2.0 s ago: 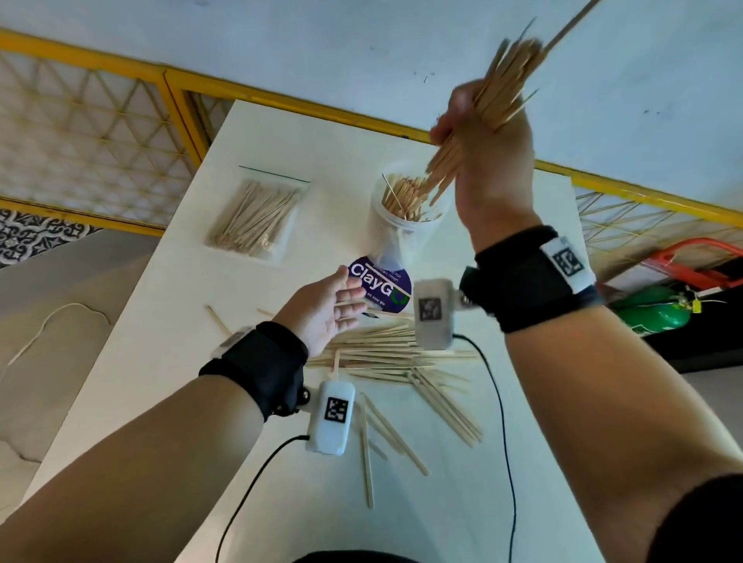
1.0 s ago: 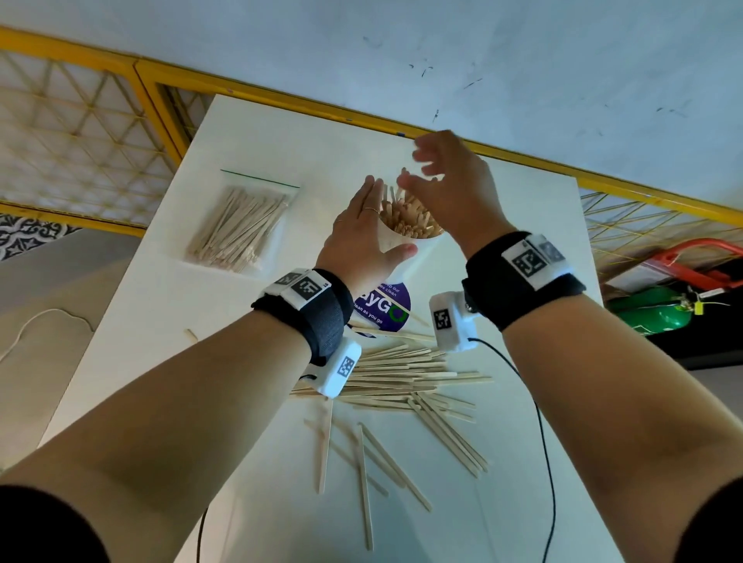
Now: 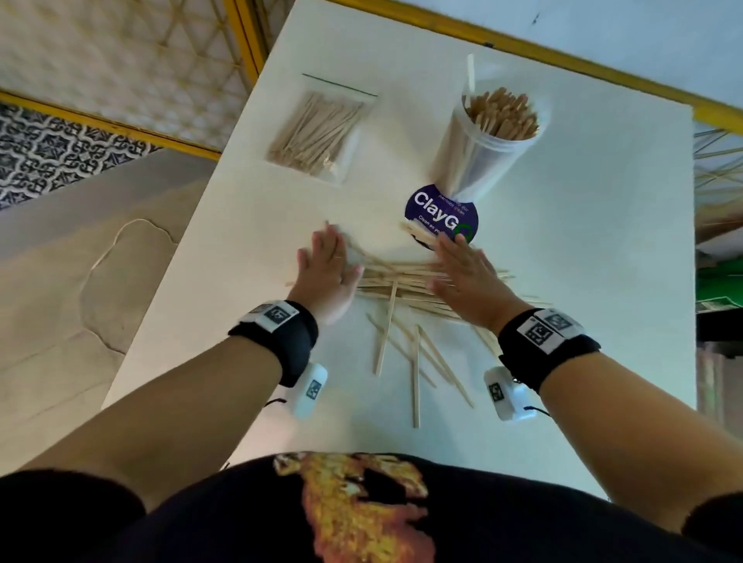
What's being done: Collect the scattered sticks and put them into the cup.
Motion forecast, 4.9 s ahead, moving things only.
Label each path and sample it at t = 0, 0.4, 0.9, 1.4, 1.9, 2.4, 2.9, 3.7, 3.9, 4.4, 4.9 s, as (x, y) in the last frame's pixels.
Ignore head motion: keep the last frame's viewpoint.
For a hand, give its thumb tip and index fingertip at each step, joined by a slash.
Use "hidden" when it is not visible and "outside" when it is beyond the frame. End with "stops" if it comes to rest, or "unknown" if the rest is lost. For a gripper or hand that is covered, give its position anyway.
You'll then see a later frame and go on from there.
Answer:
bundle of wooden sticks: (401, 287) (438, 301) (449, 301) (459, 285) (455, 272) (496, 240) (480, 240) (459, 213) (456, 214) (450, 224) (473, 215)
left hand: (359, 265)/(341, 234) (371, 339)/(356, 261) (442, 382)/(409, 284) (439, 316)/(448, 237) (413, 267)/(406, 255) (422, 231)/(413, 243) (468, 267)/(460, 278) (470, 222)/(458, 209) (468, 220)/(459, 211) (492, 214)/(483, 214) (375, 27)/(411, 43)
right hand: (424, 282)/(437, 241) (444, 442)/(460, 329) (457, 347)/(490, 263) (480, 306)/(479, 269) (519, 276)/(503, 266) (487, 263)/(489, 263) (458, 239)/(460, 259) (430, 252)/(437, 236) (427, 249)/(427, 246) (417, 243)/(425, 258) (440, 240)/(446, 254)

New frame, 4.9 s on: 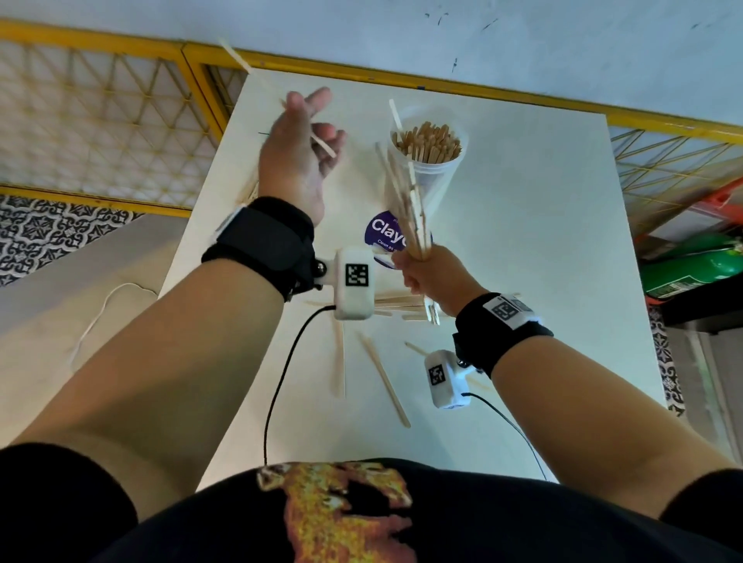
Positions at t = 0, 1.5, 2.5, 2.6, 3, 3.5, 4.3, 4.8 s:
small bundle of wooden sticks: hidden hidden (402, 300) (402, 300) (414, 307) (415, 294) stops
left hand: (297, 94)/(330, 101) (401, 254)/(423, 258) (325, 320)/(336, 254) (304, 367)/(329, 280) (392, 373)/(373, 289) (407, 306)/(374, 244) (388, 324)/(377, 273) (406, 338)/(386, 275)
right hand: (393, 258)/(400, 270) (403, 202)/(415, 200) (465, 90)/(469, 98) (485, 161)/(485, 162) (433, 319)/(465, 296) (416, 366)/(451, 299) (462, 379)/(476, 292) (446, 361)/(477, 318)

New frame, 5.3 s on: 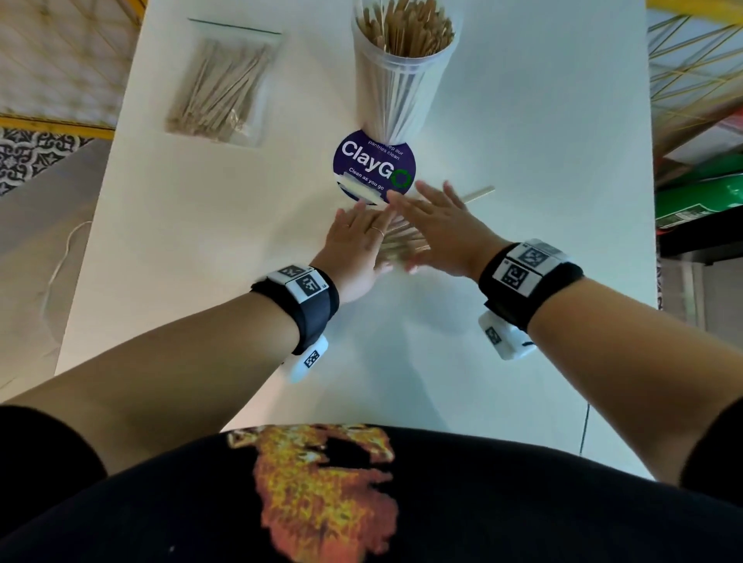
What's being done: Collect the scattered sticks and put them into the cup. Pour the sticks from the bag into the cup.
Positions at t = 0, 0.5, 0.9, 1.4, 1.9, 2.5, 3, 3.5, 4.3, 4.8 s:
clear zip bag with green seal: (223, 86) (223, 86) (223, 86) (223, 86) (223, 86) (223, 86) (223, 86) (222, 85) (276, 188) (271, 195)
small bundle of wooden sticks: (397, 236) (392, 237) (385, 236) (413, 188) (522, 173) (511, 107) outside hidden hidden hidden
left hand: (390, 265)/(391, 207) (374, 240)/(372, 217) (372, 235)/(369, 218) (378, 196)/(357, 125) (436, 246)/(433, 237) (412, 184)/(412, 196) (312, 95)/(307, 91) (273, 150)/(245, 103) (351, 235)/(328, 209) (339, 231)/(324, 236)
right hand: (404, 268)/(393, 196) (421, 243)/(419, 240) (420, 254)/(416, 244) (440, 211)/(431, 199) (515, 204)/(506, 210) (477, 137)/(464, 127) outside outside (361, 22)/outside (395, 57)/(402, 58)

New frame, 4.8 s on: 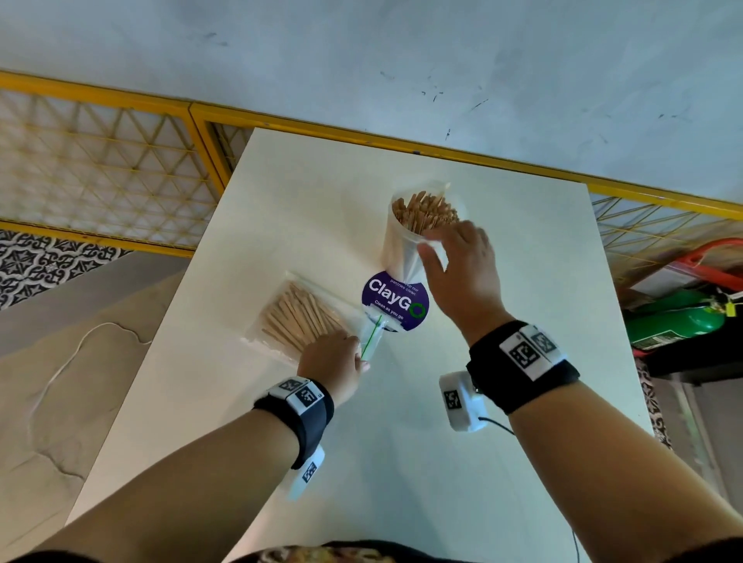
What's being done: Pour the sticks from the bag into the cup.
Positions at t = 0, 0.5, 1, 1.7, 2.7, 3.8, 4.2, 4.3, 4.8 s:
clear zip bag with green seal: (311, 323) (332, 326) (346, 321) (318, 265) (307, 294) (322, 298) (326, 290) (318, 289) (277, 267)
handful of short wooden sticks: hidden hidden hidden hidden hidden hidden (356, 318) (365, 313) (452, 205)
left hand: (366, 355)/(354, 359) (368, 347)/(363, 360) (289, 300)/(283, 318) (259, 283)/(276, 283) (272, 304)/(298, 275) (337, 319)/(329, 320) (344, 307)/(337, 309) (335, 298)/(331, 303) (270, 264)/(272, 258)
right hand: (423, 242)/(426, 239) (369, 342)/(368, 365) (392, 312)/(390, 337) (424, 299)/(410, 324) (359, 344)/(381, 286) (361, 336)/(368, 337) (369, 339)/(377, 349) (386, 331)/(388, 342) (497, 203)/(502, 206)

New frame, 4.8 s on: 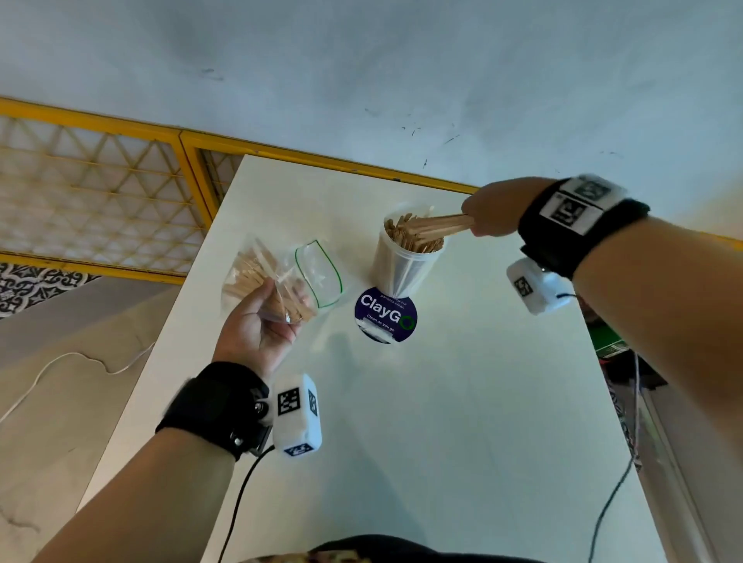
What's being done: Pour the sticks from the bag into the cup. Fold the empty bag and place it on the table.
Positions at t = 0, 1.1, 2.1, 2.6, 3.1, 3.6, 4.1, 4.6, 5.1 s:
clear zip bag with green seal: (282, 282) (291, 294) (340, 296) (338, 294) (337, 305) (339, 308) (338, 328) (292, 329) (302, 334)
handful of short wooden sticks: (267, 288) (277, 292) (338, 294) (337, 290) (340, 299) (341, 302) (347, 331) (438, 236) hidden
left hand: (278, 279)/(280, 272) (286, 291)/(295, 288) (327, 266)/(370, 289) (329, 285)/(341, 305) (341, 304)/(344, 318) (337, 302)/(337, 315) (323, 308)/(323, 309) (282, 355)/(283, 367) (270, 361)/(252, 333)
right hand: (478, 223)/(482, 226) (389, 251)/(400, 227) (351, 333)/(329, 321) (357, 312)/(341, 309) (364, 337)/(355, 330) (366, 343)/(359, 342) (374, 361)/(358, 357) (466, 251)/(471, 252) (409, 235)/(409, 234)

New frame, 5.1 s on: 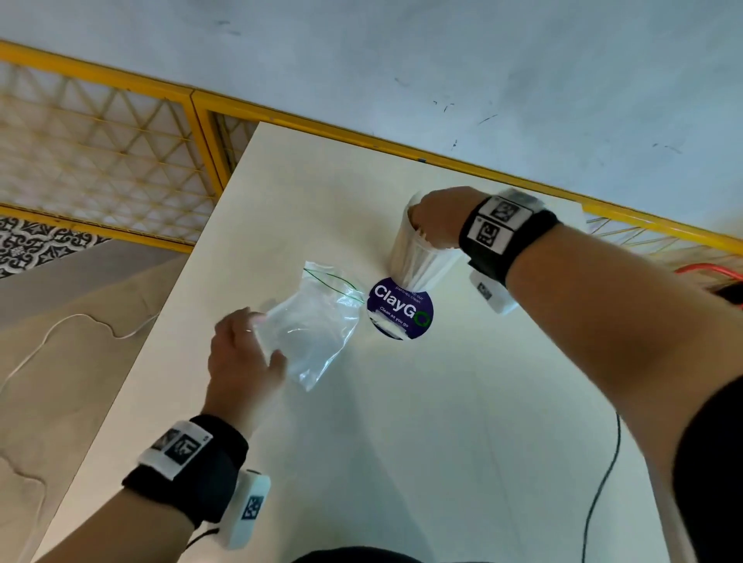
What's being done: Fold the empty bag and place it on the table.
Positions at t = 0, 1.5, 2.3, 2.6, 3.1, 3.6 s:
clear zip bag with green seal: (311, 325) (344, 377) (354, 375) (341, 388) (336, 399) (335, 402)
left hand: (275, 352)/(257, 321) (325, 427)/(313, 357) (322, 433)/(312, 359) (330, 446)/(320, 404) (347, 412)/(341, 333) (348, 414)/(342, 327)
right hand: (436, 226)/(435, 225) (354, 314)/(356, 312) (409, 376)/(414, 378) (375, 361)/(389, 331) (358, 405)/(380, 350) (351, 432)/(379, 350)

